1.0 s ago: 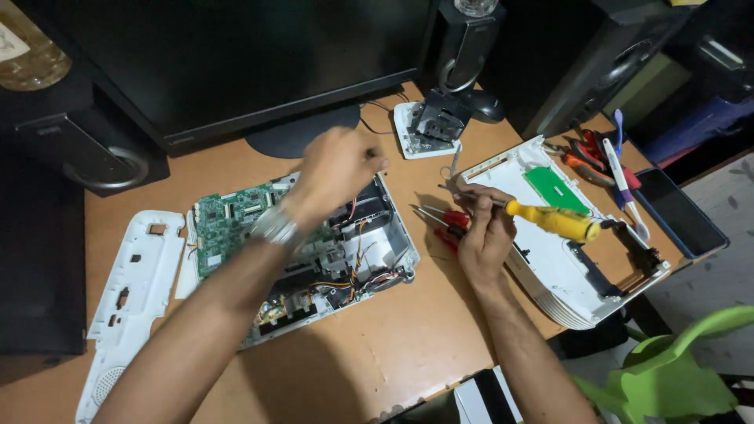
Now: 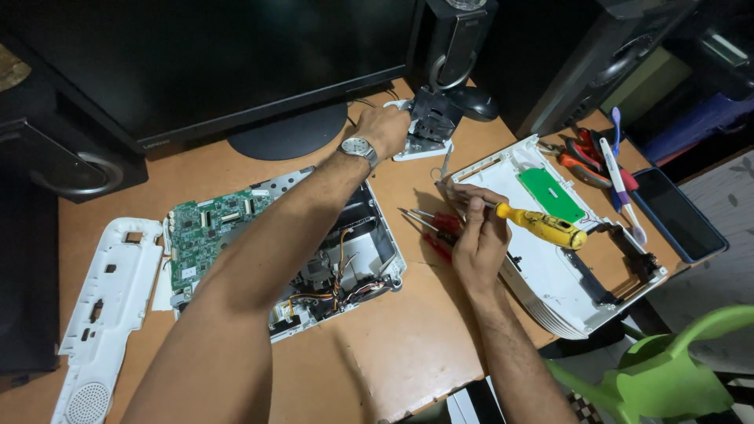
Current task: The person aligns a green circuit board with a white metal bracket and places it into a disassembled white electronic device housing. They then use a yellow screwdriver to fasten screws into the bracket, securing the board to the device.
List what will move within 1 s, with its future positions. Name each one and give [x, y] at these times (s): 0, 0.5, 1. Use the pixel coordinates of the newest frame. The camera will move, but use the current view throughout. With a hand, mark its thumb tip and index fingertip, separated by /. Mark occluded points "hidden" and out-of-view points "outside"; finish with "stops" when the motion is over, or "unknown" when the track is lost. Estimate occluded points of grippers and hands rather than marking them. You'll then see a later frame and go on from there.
left hand: [400, 133]/[400, 136] [388, 133]/[385, 133] [375, 177]/[374, 161]

